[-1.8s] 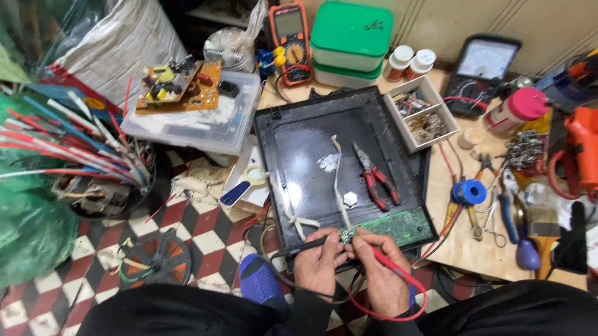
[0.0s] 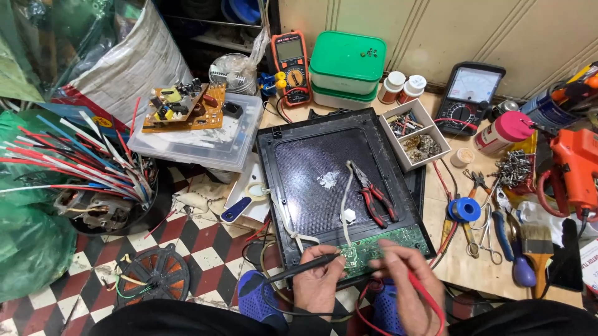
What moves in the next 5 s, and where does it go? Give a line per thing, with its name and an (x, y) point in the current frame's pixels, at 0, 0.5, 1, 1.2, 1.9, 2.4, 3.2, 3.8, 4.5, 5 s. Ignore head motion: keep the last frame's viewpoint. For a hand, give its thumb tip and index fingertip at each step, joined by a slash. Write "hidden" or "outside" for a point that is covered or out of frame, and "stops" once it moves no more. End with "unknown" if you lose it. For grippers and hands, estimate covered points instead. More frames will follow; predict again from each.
small green circuit board with white ribbon cable: (349, 255) (353, 245) (358, 234) (355, 237) (331, 263) (317, 270) (312, 266) (299, 262) (300, 259) (305, 256)
red multimeter probe: (414, 281) (448, 270) (477, 260) (490, 256) (460, 223) stops
black multimeter probe: (308, 265) (395, 287) (485, 310) (502, 293) (451, 278) stops
left hand: (341, 263)/(333, 252) (398, 281)/(400, 273) (350, 238)/(348, 222) (339, 240)/(337, 225) (313, 259)/(316, 242) (314, 282)/(314, 261) (299, 276)/(304, 260) (276, 299)/(277, 287) (297, 308)/(290, 289) (300, 295)/(301, 281)

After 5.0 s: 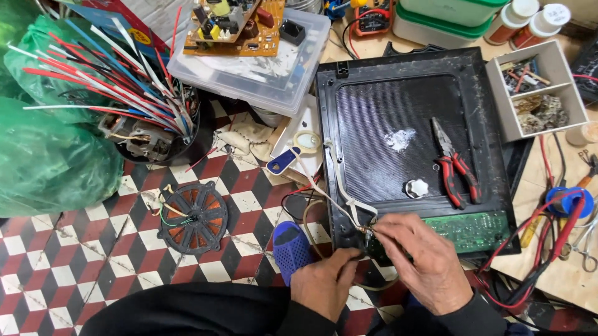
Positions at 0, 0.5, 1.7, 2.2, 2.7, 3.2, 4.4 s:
small green circuit board with white ribbon cable: (368, 233) (361, 228) (364, 232) (356, 237) (342, 245) (344, 245) (348, 247)
left hand: (349, 267)/(352, 252) (350, 264)/(350, 253) (343, 264)/(339, 237) (329, 264)/(324, 240) (334, 261)/(330, 245) (326, 240)/(330, 233) (336, 239)/(329, 215)
right hand: (382, 244)/(376, 230) (374, 240)/(368, 225) (377, 240)/(373, 227) (368, 246)/(362, 234) (361, 253)/(351, 242) (366, 257)/(352, 247) (376, 256)/(353, 245)

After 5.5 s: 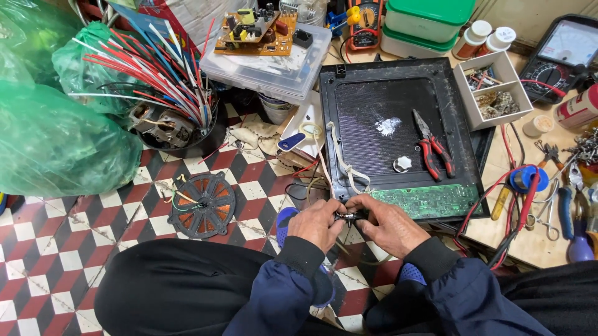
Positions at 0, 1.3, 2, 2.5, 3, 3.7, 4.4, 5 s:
right hand: (363, 225)/(350, 209) (367, 210)/(349, 207) (369, 214)/(354, 206) (431, 158)/(429, 152) (423, 151)/(422, 143) (374, 240)/(373, 237) (351, 233)/(353, 233) (357, 231)/(358, 227)

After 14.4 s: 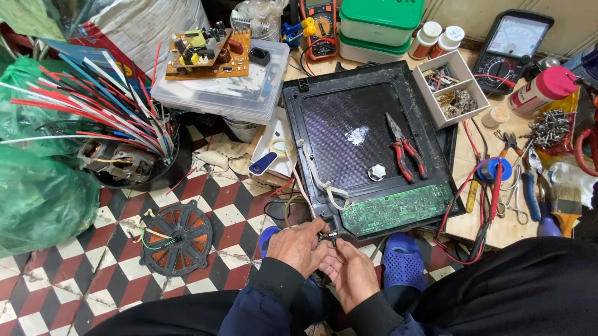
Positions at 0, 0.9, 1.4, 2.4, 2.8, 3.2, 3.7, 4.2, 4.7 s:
right hand: (343, 242)/(331, 243) (341, 245)/(334, 241) (342, 244)/(332, 241) (345, 249)/(338, 242) (343, 247)/(337, 241) (341, 247)/(333, 241) (341, 245)/(332, 240) (342, 243)/(330, 241) (355, 256)/(344, 251)

